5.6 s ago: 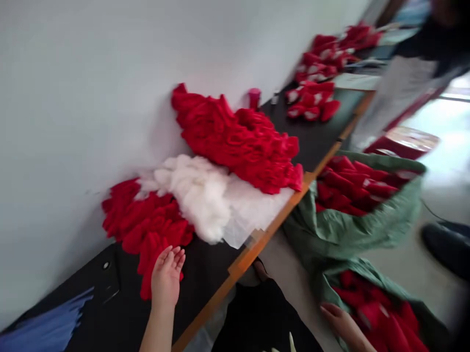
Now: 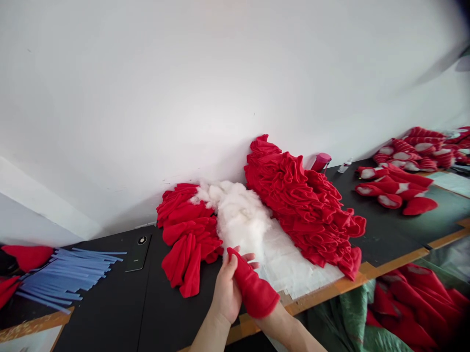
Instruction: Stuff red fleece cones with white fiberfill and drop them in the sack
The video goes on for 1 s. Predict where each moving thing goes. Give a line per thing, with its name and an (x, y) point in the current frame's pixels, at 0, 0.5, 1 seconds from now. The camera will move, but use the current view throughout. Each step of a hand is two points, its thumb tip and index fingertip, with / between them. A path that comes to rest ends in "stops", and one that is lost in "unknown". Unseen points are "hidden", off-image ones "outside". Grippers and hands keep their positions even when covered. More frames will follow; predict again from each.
red fleece cone: (252, 286) (236, 281) hidden
left hand: (238, 257)/(240, 251) (224, 255)/(225, 260) unknown

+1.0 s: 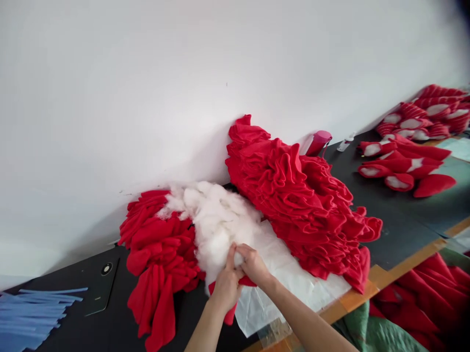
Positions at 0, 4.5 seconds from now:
white fiberfill tuft: (238, 256) (251, 340)
right hand: (244, 264)/(229, 255) (260, 335)/(239, 327)

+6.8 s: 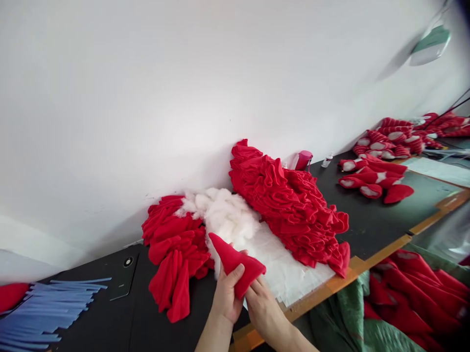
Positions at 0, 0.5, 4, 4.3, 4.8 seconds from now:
red fleece cone: (236, 264) (236, 267) (218, 273) (214, 274) (203, 273)
right hand: (249, 290)/(230, 272) (245, 294)/(231, 267) (228, 307)/(213, 298) (228, 312)/(214, 304) (221, 316)/(201, 287)

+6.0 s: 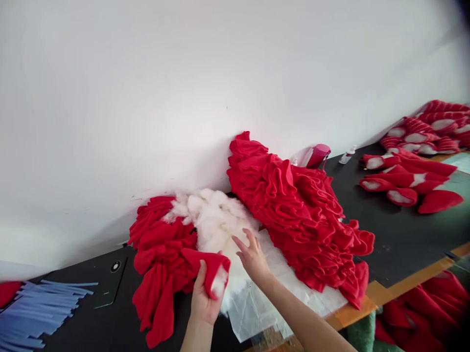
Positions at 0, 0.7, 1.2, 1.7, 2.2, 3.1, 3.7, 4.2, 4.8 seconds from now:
red fleece cone: (210, 267) (231, 242) (226, 251) (213, 272) (216, 269) (217, 281) (226, 286) (213, 305) (227, 326)
white fiberfill tuft: hidden (251, 253) (227, 270) (219, 292) (226, 283) hidden hidden hidden hidden
left hand: (205, 260)/(211, 255) (225, 234)/(236, 234) (224, 267)/(217, 258) (209, 286)/(206, 287) (210, 283)/(210, 278) (214, 284)/(213, 287) (227, 294)/(219, 292) (206, 308)/(203, 293) (228, 318)/(221, 300)
right hand: (243, 250)/(237, 241) (260, 254)/(256, 245) (239, 262)/(239, 248) (224, 283)/(226, 276) (231, 284)/(230, 268) (225, 285)/(220, 276) (233, 277)/(229, 274) (233, 302)/(226, 294) outside/(248, 326)

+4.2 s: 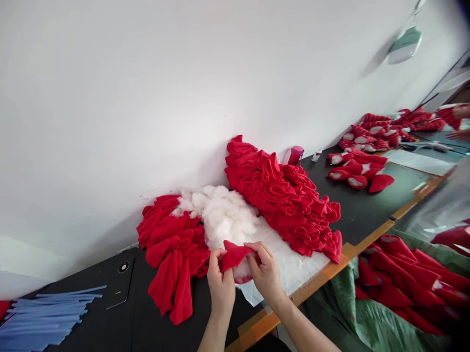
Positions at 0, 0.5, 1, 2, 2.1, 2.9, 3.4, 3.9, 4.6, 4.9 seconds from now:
red fleece cone: (236, 256) (248, 270) (281, 289) (271, 295) (273, 301) (275, 294) (226, 274) (224, 266) (248, 273) (261, 286)
left hand: (231, 258)/(226, 251) (248, 263)/(239, 257) (270, 274)/(273, 270) (271, 288)/(272, 285) (272, 296)/(273, 288) (271, 281)/(280, 287) (231, 265)/(227, 275) (217, 259)/(223, 258) (242, 287)/(233, 282) (255, 281)/(260, 278)
right hand: (250, 251)/(244, 247) (267, 285)/(262, 268) (302, 304)/(299, 288) (293, 317)/(289, 309) (303, 326)/(298, 328) (285, 324)/(285, 311) (258, 277)/(256, 286) (234, 261)/(233, 261) (261, 284)/(263, 278) (278, 294)/(281, 293)

